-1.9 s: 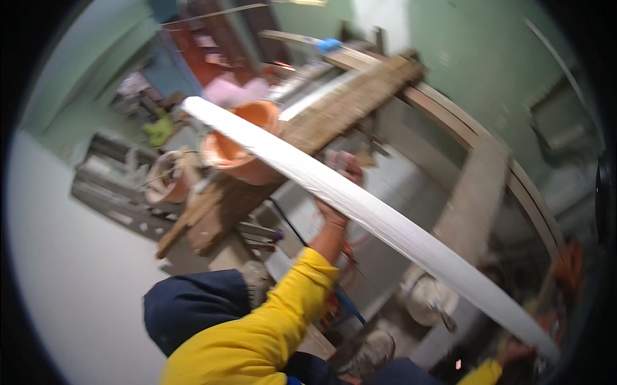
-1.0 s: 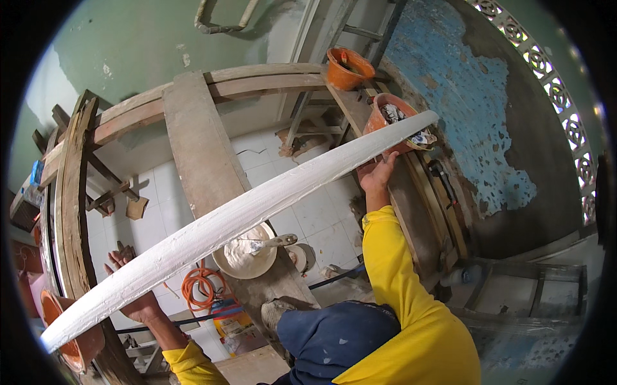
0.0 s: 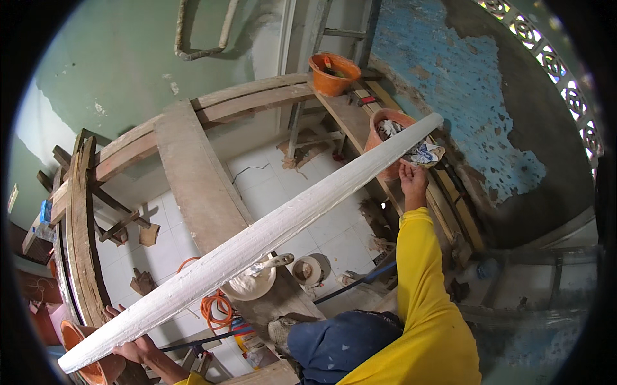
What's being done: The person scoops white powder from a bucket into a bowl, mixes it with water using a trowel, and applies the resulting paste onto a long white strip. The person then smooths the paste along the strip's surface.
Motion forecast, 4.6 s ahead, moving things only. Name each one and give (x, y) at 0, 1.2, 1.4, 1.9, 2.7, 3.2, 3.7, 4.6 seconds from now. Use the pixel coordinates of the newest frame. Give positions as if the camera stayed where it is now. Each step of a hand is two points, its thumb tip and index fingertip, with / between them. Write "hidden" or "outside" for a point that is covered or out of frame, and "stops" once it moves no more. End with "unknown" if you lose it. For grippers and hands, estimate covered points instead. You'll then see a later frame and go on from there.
long white plaster molding strip: (265, 234) (171, 296) (214, 288) stops
white bowl of plaster paste: (248, 276) (248, 276) (248, 276) (248, 276) (254, 292) (184, 375) outside outside
small metal putty trowel: (270, 264) hidden hidden hidden hidden (208, 362) outside outside
left hand: (107, 351)/(106, 314) (113, 346)/(108, 327) (147, 328)/(145, 314) (234, 293)/(228, 284) (235, 303)/(236, 297) (186, 382)/(186, 367) outside outside
right hand: (418, 164)/(411, 158) (401, 168)/(395, 165) (377, 197)/(373, 197) (291, 245)/(283, 242) (287, 260)/(283, 252) (217, 347)/(217, 338) outside/(146, 383) outside

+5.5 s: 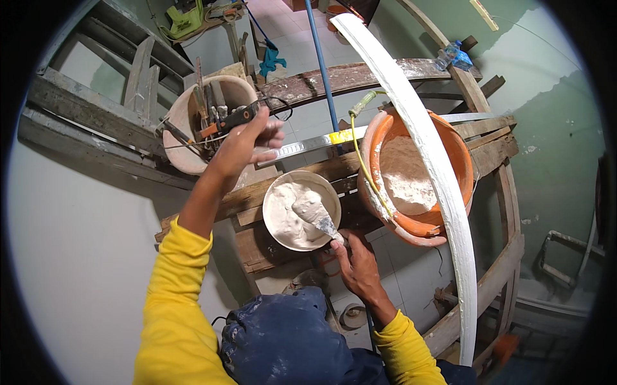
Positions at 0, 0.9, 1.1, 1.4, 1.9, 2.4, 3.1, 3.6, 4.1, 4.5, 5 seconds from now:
long white plaster molding strip: (446, 190) (432, 149) (425, 135) (420, 117) (419, 110) (421, 113) (423, 116) (422, 117) (421, 114) stops
small metal putty trowel: (324, 222) (444, 76) (428, 42) (393, 29) (378, 19) (392, 40) (390, 33) (413, 72) (402, 34) (388, 26) (398, 25)
left hand: (265, 108)/(282, 127) (379, 59)/(376, 59) (380, 61)/(379, 60) (376, 59)/(381, 58) (380, 60)/(386, 57) stops
right hand: (335, 244)/(340, 234) (457, 107)/(444, 104) (436, 58)/(427, 54) (398, 39)/(394, 34) (378, 34)/(379, 28) (398, 59)/(397, 50) (393, 53)/(395, 49) (418, 86)/(426, 84) (409, 52)/(412, 46) (392, 37)/(395, 30) (406, 39)/(408, 32)

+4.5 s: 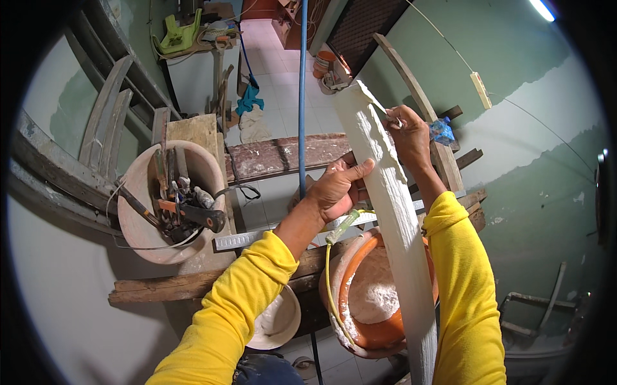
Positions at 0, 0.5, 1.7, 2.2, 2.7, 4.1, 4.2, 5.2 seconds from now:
long white plaster molding strip: (401, 226) (401, 227) (403, 232) (402, 233) (397, 232) (400, 242) (401, 242) (414, 284)
small metal putty trowel: (384, 110) (395, 109) (437, 174) (387, 125) (403, 181) (414, 206) (419, 207) (273, 318)
left hand: (369, 160)/(374, 154) (369, 160)/(375, 154) (368, 161)/(373, 152) (366, 160)/(374, 151) (365, 160)/(372, 150) (364, 158)/(369, 152) (365, 158)/(369, 152) (203, 273)/(216, 272)
right hand: (385, 123)/(390, 115) (399, 127)/(404, 120) (432, 192)/(439, 185) (395, 150)/(389, 138) (409, 192)/(402, 176) (427, 208)/(422, 218) (428, 209)/(424, 220) (290, 334)/(295, 329)

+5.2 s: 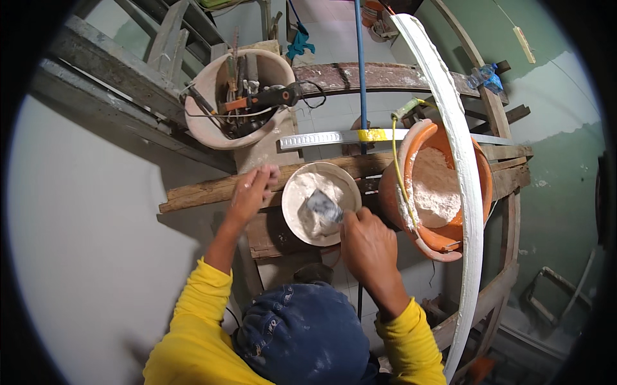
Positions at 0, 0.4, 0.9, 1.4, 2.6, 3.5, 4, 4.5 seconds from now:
long white plaster molding strip: (470, 188) (470, 188) (470, 188) (470, 188) (472, 158) (486, 173) (485, 180) (475, 190)
small metal putty trowel: (332, 211) (315, 193) (327, 210) (422, 224) (480, 110) (494, 178) (493, 206) (531, 245)
left hand: (266, 164)/(277, 169) (260, 167)/(282, 176) (248, 159)/(268, 169) (359, 89)/(365, 99) (432, 58)/(435, 60) (439, 53)/(445, 55) (437, 52)/(443, 55) (432, 62)/(431, 63)
right hand: (347, 230)/(352, 225) (331, 206)/(333, 204) (331, 224)/(334, 214) (427, 247)/(421, 232) (478, 128)/(481, 122) (487, 191)/(496, 182) (488, 220)/(498, 216) (518, 258)/(527, 253)

